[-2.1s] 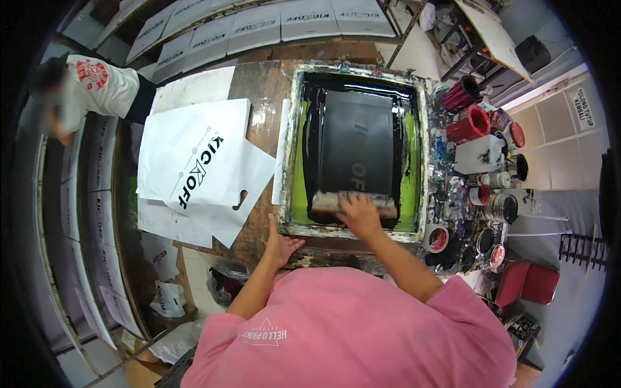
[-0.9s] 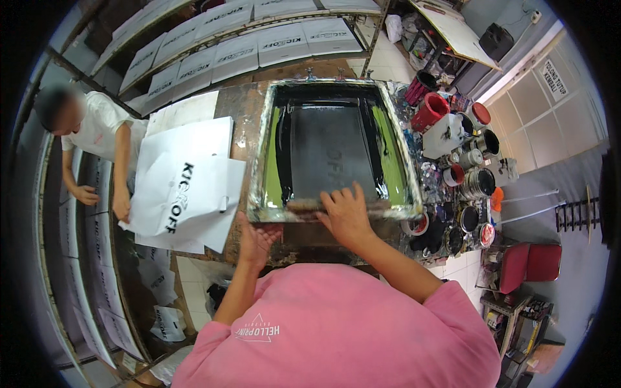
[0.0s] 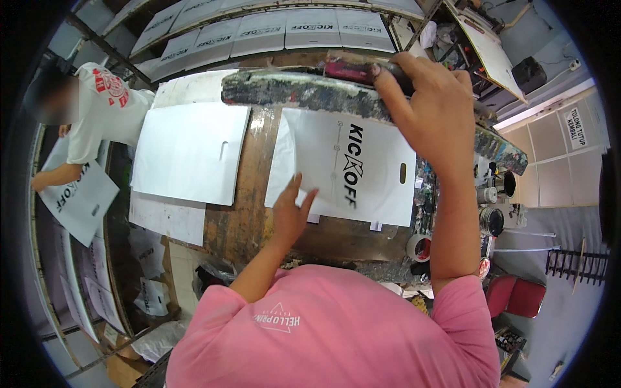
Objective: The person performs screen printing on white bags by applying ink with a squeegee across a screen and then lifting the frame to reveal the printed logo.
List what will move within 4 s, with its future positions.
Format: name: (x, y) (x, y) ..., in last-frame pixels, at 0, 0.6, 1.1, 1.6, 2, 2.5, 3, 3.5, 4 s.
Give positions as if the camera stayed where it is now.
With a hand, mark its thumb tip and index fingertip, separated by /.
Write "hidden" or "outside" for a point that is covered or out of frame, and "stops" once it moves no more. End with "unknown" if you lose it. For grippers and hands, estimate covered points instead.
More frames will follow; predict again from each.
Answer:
wooden squeegee: (383, 75) (383, 100) (369, 146) (359, 128) (356, 115) (344, 218) (353, 220) (372, 129) (375, 118)
ink-stained printing screen frame: (374, 92) (377, 117) (358, 143) (350, 161) (351, 163) (352, 161) (358, 162) (371, 137) (382, 132)
white plastic bag: (343, 167) (236, 175) (196, 194) (196, 194) (196, 194) (196, 194) (196, 194) (196, 194) hidden
white plastic bag: hidden (343, 197) (343, 197) (343, 197) (343, 197) (343, 197) (343, 197) (343, 197) (348, 185)
left hand: (313, 192)/(297, 171) (179, 196)/(161, 185) (249, 216)/(263, 169) (262, 216)/(288, 227) (262, 222)/(288, 234) (266, 218)/(285, 226) (247, 220)/(280, 215) (306, 215)/(280, 190) (314, 184)/(298, 167)
right hand: (379, 77)/(402, 76) (377, 102)/(393, 85) (360, 155)/(385, 116) (354, 133)/(347, 118) (343, 121)/(344, 108) (331, 231)/(331, 209) (335, 230)/(341, 216) (360, 131)/(378, 124) (361, 119)/(380, 110)

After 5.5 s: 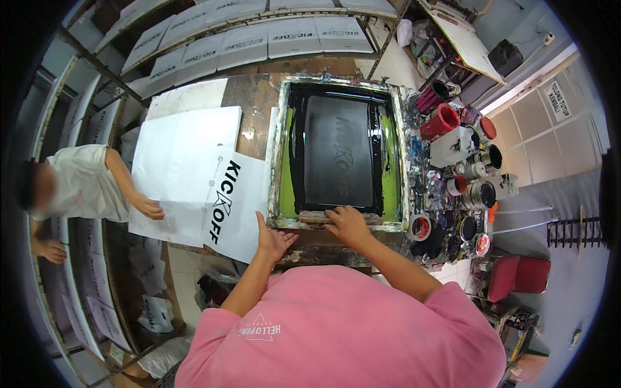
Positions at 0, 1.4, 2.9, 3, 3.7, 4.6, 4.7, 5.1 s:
wooden squeegee: (341, 217) (352, 196) (371, 91) (364, 89) (350, 183) (340, 159) (341, 180) (343, 208)
ink-stained printing screen frame: (341, 153) (342, 145) (371, 107) (364, 106) (338, 151) stops
white plastic bag: hidden hidden (240, 175) (229, 178) (199, 183) stops
left hand: (255, 211)/(284, 218) (241, 208)/(273, 207) (179, 205)/(165, 194) (170, 210)/(155, 201) (263, 214)/(282, 221) (283, 227)/(290, 233) (282, 226)/(289, 231) (280, 218)/(286, 221)
right hand: (327, 229)/(329, 214) (337, 204)/(344, 189) (347, 90)/(366, 88) (341, 90)/(361, 86) (343, 187)/(336, 170) (329, 170)/(326, 151) (329, 191)/(327, 171) (326, 215)/(332, 203)

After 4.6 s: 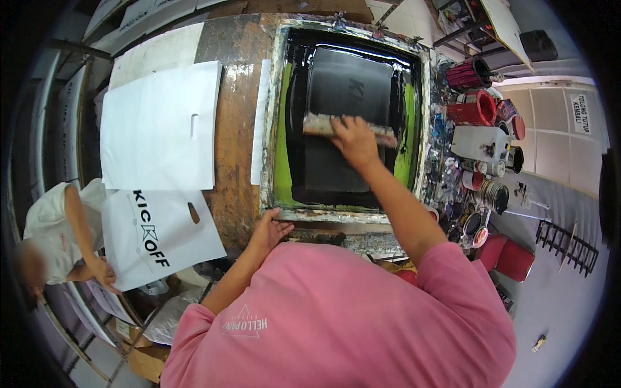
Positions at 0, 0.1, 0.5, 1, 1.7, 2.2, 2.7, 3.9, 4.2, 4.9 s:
wooden squeegee: (349, 130) (348, 156) (347, 191) (406, 180) (452, 107) (438, 111) (429, 109) (348, 202) (345, 196) (349, 70)
ink-stained printing screen frame: (349, 118) (349, 121) (351, 125) (395, 168) (434, 142) (430, 136) (417, 134) (351, 126) (349, 122) (343, 122)
white plastic bag: (400, 270) (400, 270) (400, 270) (400, 270) (400, 270) (376, 219) (233, 166) (165, 280) stops
left hand: (276, 208)/(284, 210) (276, 207)/(283, 207) (273, 198)/(280, 197) (232, 234)/(263, 198) (304, 192)/(268, 165) (255, 149)/(244, 131) (165, 201)/(152, 193) (241, 200)/(271, 195) (247, 195)/(272, 199) (248, 196)/(278, 202)
right hand: (334, 141)/(333, 118) (332, 167)/(331, 144) (328, 198)/(335, 184) (362, 182)/(385, 166) (425, 108)/(443, 89) (412, 113)/(430, 93) (416, 116)/(432, 83) (330, 208)/(334, 192) (328, 208)/(329, 189) (331, 76)/(335, 64)

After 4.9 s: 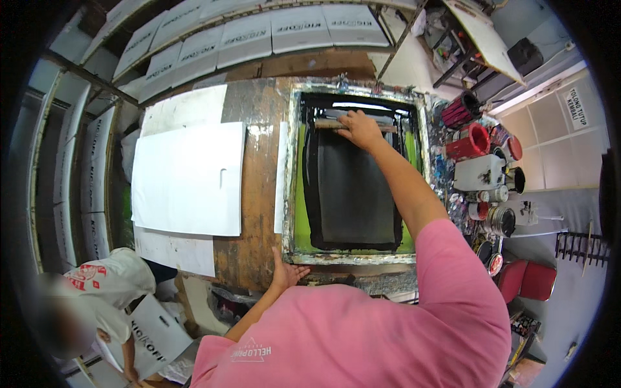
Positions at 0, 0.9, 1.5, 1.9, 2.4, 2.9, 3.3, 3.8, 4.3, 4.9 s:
wooden squeegee: (354, 126) (414, 200) (419, 149) (412, 150) (428, 139) (416, 177) (374, 223) (352, 121) (349, 166) (355, 239)
ink-stained printing screen frame: (354, 175) (403, 190) (412, 169) (407, 173) (415, 167) (401, 183) (363, 175) (356, 172) stops
white plastic bag: (370, 243) (370, 243) (370, 243) (372, 233) (261, 209) (134, 309) (134, 309) (134, 309) (134, 309) hidden
left hand: (272, 245)/(299, 251) (249, 247)/(279, 210) (325, 239)/(297, 215) (306, 203)/(296, 184) (201, 255)/(187, 244) (264, 242)/(273, 204) (276, 247)/(304, 245) (285, 246)/(311, 252) (278, 247)/(308, 251) (274, 243)/(305, 243)
right hand: (339, 134)/(341, 123) (374, 208)/(393, 188) (395, 156)/(415, 138) (392, 155)/(414, 140) (397, 142)/(421, 127) (378, 190)/(405, 156) (359, 226)/(359, 213) (341, 127)/(335, 114) (334, 177)/(335, 162) (334, 246)/(342, 233)

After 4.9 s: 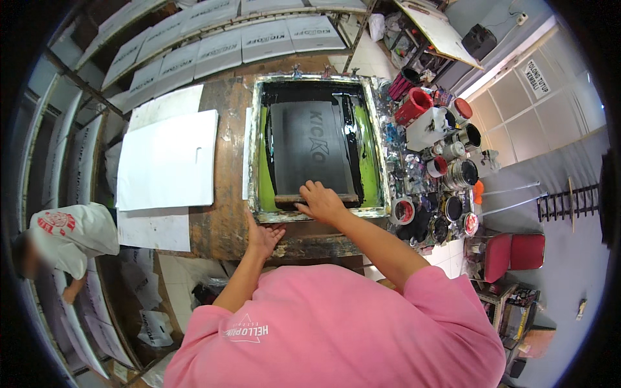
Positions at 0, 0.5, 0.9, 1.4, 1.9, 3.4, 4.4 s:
wooden squeegee: (316, 200) (314, 106) (312, 71) (305, 78) (308, 73) (313, 172) (320, 198)
ink-stained printing screen frame: (314, 145) (318, 112) (315, 87) (320, 96) (320, 89) (316, 149) (317, 140)
white plastic bag: (315, 169) (315, 169) (315, 169) (301, 166) (270, 162) (180, 198) (180, 198)
left hand: (243, 208)/(274, 214) (254, 178)/(255, 153) (290, 209)/(262, 189) (291, 180)/(269, 165) (214, 193)/(203, 183) (242, 214)/(262, 228) (229, 207)/(253, 204)
right hand: (298, 208)/(304, 195) (295, 110)/(310, 100) (297, 75)/(317, 70) (291, 80)/(310, 74) (294, 76)/(312, 70) (302, 183)/(301, 166) (304, 207)/(307, 191)

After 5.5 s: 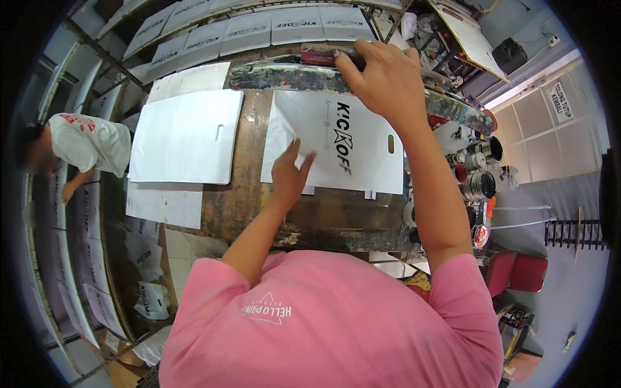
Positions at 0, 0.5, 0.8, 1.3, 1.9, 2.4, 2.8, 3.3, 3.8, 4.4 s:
wooden squeegee: (357, 58) (360, 62) (355, 53) (347, 166) (335, 95) (334, 185) (339, 190) (353, 96) (357, 70) (357, 59)
ink-stained printing screen frame: (359, 82) (363, 84) (358, 79) (342, 131) (338, 140) (340, 140) (340, 137) (356, 104) (361, 87) (362, 76)
white plastic bag: (335, 142) (283, 156) (218, 163) (181, 154) (181, 154) (181, 154) (181, 154) hidden hidden hidden
white plastic bag: hidden (340, 164) (340, 164) (340, 164) (340, 164) (340, 164) (340, 164) (340, 164) (341, 145) (281, 145)
left hand: (310, 158)/(293, 138) (221, 183)/(209, 170) (179, 172)/(161, 172) (249, 187)/(276, 190) (258, 197)/(285, 209) (257, 195)/(281, 206) (260, 188)/(282, 193) (291, 170)/(268, 146) (310, 178)/(286, 159) (217, 175)/(204, 161)
right hand: (341, 59)/(360, 58) (341, 60)/(361, 58) (339, 57)/(362, 43) (342, 171)/(334, 155) (324, 100)/(325, 90) (324, 198)/(321, 178) (322, 197)/(328, 185) (338, 94)/(353, 89) (339, 65)/(356, 64) (342, 56)/(360, 54)

